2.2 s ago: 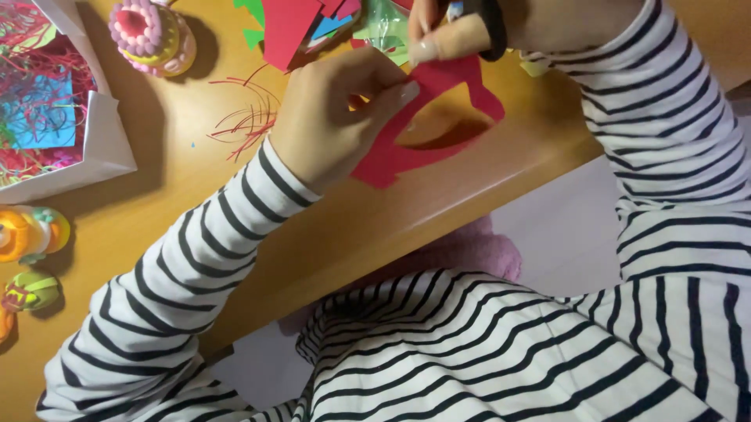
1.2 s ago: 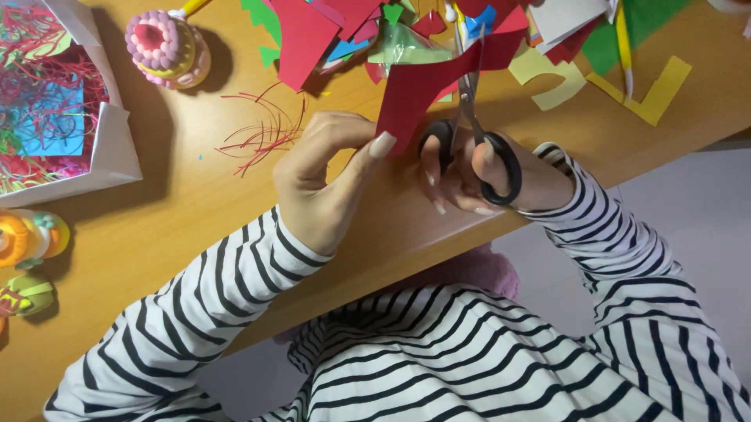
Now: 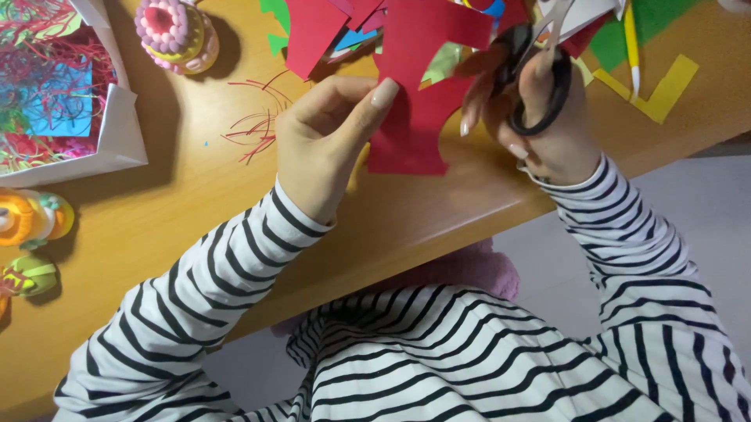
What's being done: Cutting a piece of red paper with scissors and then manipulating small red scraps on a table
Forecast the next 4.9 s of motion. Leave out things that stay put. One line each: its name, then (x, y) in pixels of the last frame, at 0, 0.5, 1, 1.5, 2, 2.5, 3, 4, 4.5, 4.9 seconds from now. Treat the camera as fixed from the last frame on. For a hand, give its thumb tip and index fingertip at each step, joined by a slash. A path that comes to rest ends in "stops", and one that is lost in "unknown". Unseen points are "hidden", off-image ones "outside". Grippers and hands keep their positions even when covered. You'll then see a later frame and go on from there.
black-handled scissors: (542, 49) (437, 18) (382, 115) (373, 122) (394, 68) (500, 46) (557, 156) (369, 90) (359, 90) (317, 108)
red paper piece with a curved notch: (411, 47) (296, 100) (253, 112) (273, 131) (298, 101) (284, 103) (268, 117) (274, 152) (241, 127) (161, 125)
long red paper piece with an arched cutout: (411, 143) (411, 143) (411, 143) (411, 143) (411, 143) (411, 143) (504, 100) (496, 55) stops
left hand: (389, 93)/(390, 103) (295, 115)/(309, 122) (247, 118)/(271, 137) (269, 127)/(286, 148) (289, 42)/(303, 78) (262, 52)/(282, 56) (293, 143)/(264, 129) (266, 151)/(246, 161) (263, 149)/(263, 167) (199, 125)/(223, 146)
right hand: (531, 62)/(465, 87) outside/(423, 22) (386, 165)/(394, 159) (372, 168)/(388, 166) (376, 103)/(408, 119) (478, 54)/(433, 72) (527, 199)/(499, 135) (325, 140)/(335, 144) (306, 125)/(317, 130) (313, 171)/(319, 147)

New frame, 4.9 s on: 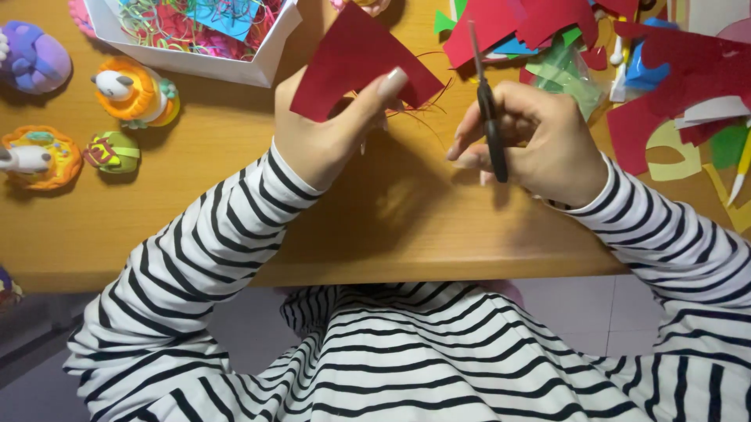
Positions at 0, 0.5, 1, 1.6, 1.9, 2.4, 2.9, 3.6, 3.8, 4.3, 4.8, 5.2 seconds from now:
black-handled scissors: (486, 100) (472, 109) (467, 115) (465, 116) (467, 117) (468, 117) (468, 119) stops
red paper piece with a curved notch: (358, 61) (349, 52) (349, 55) (363, 64) (362, 63) (366, 67) (372, 74) (384, 85) (390, 91) (392, 94) (396, 100) (401, 110)
left hand: (399, 76)/(397, 102) (387, 69)/(383, 99) (394, 73)/(386, 99) (404, 86)/(400, 91) (402, 85)/(391, 92) (407, 93)/(396, 100) (411, 101)/(399, 109) (417, 116)/(407, 121) (422, 122)/(414, 125) (424, 127)/(416, 131) (432, 131)/(414, 147) (436, 141)/(423, 152)
right hand: (453, 157)/(465, 136) (454, 157)/(455, 126) (453, 181)/(460, 143) (454, 183)/(463, 147) (454, 180)/(474, 151) (453, 178)/(474, 152) (450, 163)/(482, 147) (444, 167)/(476, 150) (442, 169)/(467, 148) (442, 163)/(475, 149) (444, 158)/(468, 145) (470, 148)/(478, 145)

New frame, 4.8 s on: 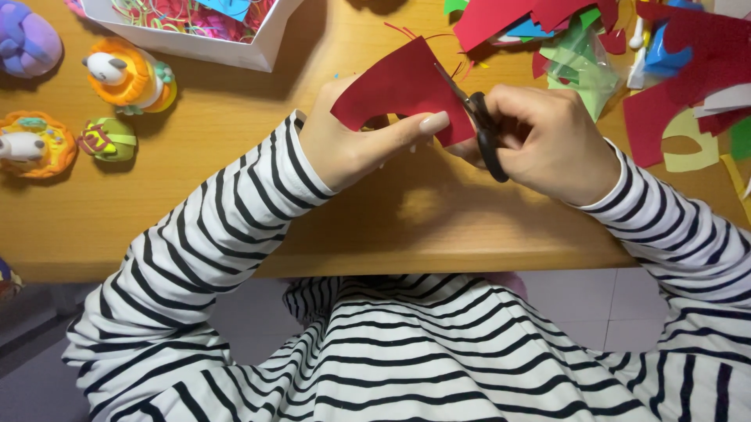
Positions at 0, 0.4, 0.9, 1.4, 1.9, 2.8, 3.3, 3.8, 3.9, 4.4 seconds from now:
red paper piece with a curved notch: (404, 88) (409, 98) (416, 105) (420, 111) (419, 109) (372, 55) (371, 57) (377, 61) (378, 65) (385, 71)
left hand: (441, 122)/(421, 139) (445, 132)/(431, 144) (448, 140)/(430, 147) (449, 146)/(447, 140) (450, 146)/(434, 148) (417, 79)/(400, 91) (418, 80)/(401, 98) (422, 89)/(406, 100) (424, 90)/(410, 105) (428, 98)/(412, 107)
right hand: (451, 149)/(477, 135) (479, 139)/(487, 136) (481, 138)/(490, 137) (483, 137)/(490, 134) (480, 134)/(496, 139) (457, 180)/(475, 140) (455, 180)/(485, 142) (455, 170)/(492, 143) (453, 170)/(491, 144) (450, 157)/(491, 142)

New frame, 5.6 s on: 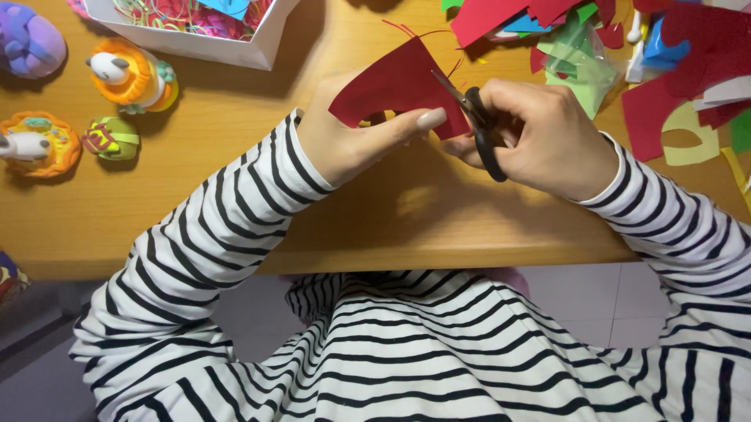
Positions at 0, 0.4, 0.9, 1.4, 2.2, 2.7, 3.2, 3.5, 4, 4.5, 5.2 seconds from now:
black-handled scissors: (472, 111) (471, 110) (472, 111) (470, 110) (471, 106) (480, 97) (484, 92) (479, 96) (477, 101) (473, 99) (470, 104)
red paper piece with a curved notch: (399, 86) (400, 88) (406, 97) (412, 105) (413, 108) (397, 77) (385, 59) (383, 52) (378, 51) (380, 55) (372, 40)
left hand: (434, 116)/(430, 115) (438, 122)/(424, 131) (444, 126)/(436, 134) (447, 135)/(442, 134) (447, 139)/(430, 141) (429, 108)/(419, 115) (422, 86)/(411, 105) (428, 84)/(418, 98) (424, 87)/(416, 91) (424, 94)/(415, 91) (418, 80)/(410, 73)
right hand: (449, 141)/(493, 136) (452, 145)/(487, 133) (456, 135)/(498, 131) (471, 130)/(493, 131) (469, 129)/(495, 139) (449, 128)/(468, 129) (450, 130)/(464, 129) (450, 134)/(465, 132) (446, 140)/(461, 137) stops

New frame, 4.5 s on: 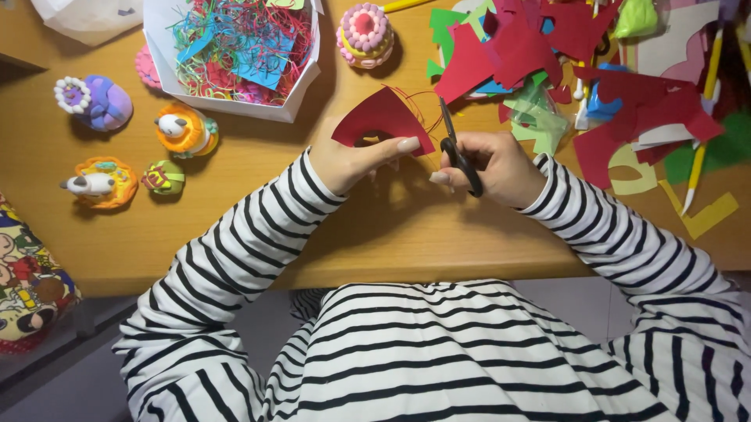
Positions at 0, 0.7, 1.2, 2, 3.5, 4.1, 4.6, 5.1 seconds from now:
red paper piece with a curved notch: (381, 118) (375, 108) (370, 103) (349, 92) (363, 107) (373, 117) (383, 126) (392, 131)
left hand: (414, 145)/(407, 143) (410, 136)/(404, 130) (404, 126)/(400, 126) (389, 106)/(385, 118) (402, 126)/(404, 130) (411, 138)/(413, 135) (416, 147)/(416, 147) (424, 151)/(423, 149)
right hand: (431, 178)/(441, 175) (433, 178)/(442, 173) (431, 183)/(442, 179) (429, 188)/(436, 161) (427, 194)/(446, 179) (425, 186)/(442, 172) (432, 189)/(439, 172) (438, 190)/(446, 171)

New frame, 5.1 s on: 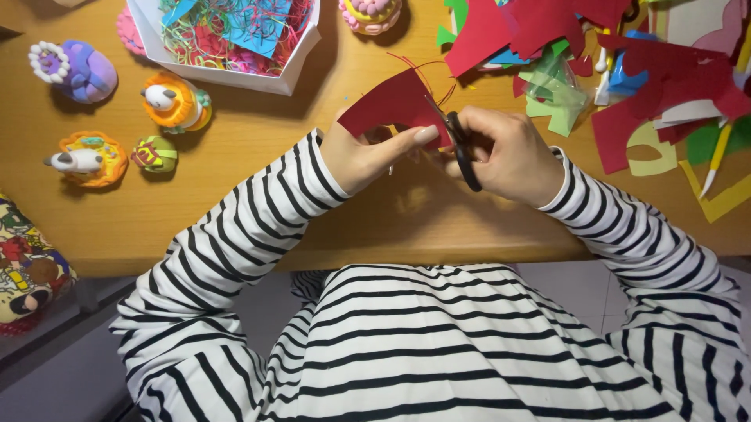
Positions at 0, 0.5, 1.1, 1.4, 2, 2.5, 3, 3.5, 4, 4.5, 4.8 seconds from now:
red paper piece with a curved notch: (399, 104) (404, 112) (409, 118) (410, 122) (414, 128) (416, 132) (357, 67) (369, 80) (369, 82) (366, 80) (378, 90)
left hand: (434, 127)/(433, 125) (436, 137)/(435, 135) (439, 145)/(437, 143) (439, 148)/(438, 149) (446, 155)/(442, 151) (446, 162)/(443, 158) (409, 91)/(392, 113) (414, 101)/(403, 120) (414, 103)/(403, 121) (413, 102)/(401, 121) (419, 112)/(412, 125)
right hand: (445, 169)/(455, 148) (443, 170)/(455, 144) (432, 165)/(457, 147) (442, 155)/(461, 147) (452, 150)/(462, 146) (460, 151)/(464, 149) (436, 172)/(454, 144) (433, 183)/(450, 151) (432, 181)/(453, 154) (433, 171)/(462, 154) (430, 173)/(458, 151)

